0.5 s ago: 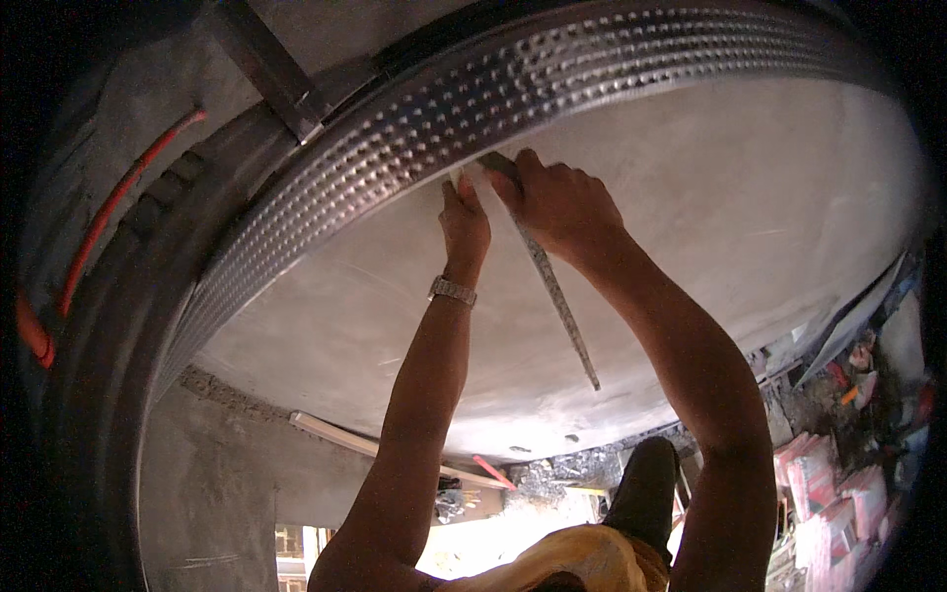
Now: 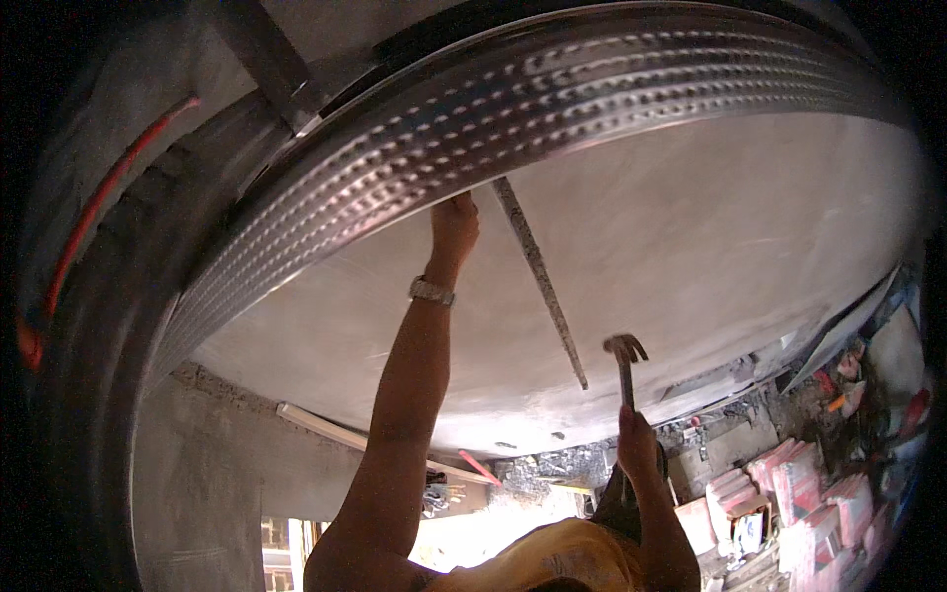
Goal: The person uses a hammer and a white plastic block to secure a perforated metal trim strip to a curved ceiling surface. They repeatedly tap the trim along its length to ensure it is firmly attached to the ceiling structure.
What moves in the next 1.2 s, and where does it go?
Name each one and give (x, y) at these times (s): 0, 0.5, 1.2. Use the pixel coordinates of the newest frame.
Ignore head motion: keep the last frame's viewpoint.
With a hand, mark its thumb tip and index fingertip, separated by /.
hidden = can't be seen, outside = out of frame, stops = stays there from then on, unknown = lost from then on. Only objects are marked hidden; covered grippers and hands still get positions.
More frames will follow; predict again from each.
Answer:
claw hammer: (626, 385) (641, 430) (576, 451)
white plastic block: (440, 178) (418, 185) (558, 439)
left hand: (466, 184)/(467, 190) (421, 208)/(431, 233) (586, 476)/(583, 442)
right hand: (621, 413)/(625, 422) (631, 455)/(629, 475) (576, 481)/(582, 469)

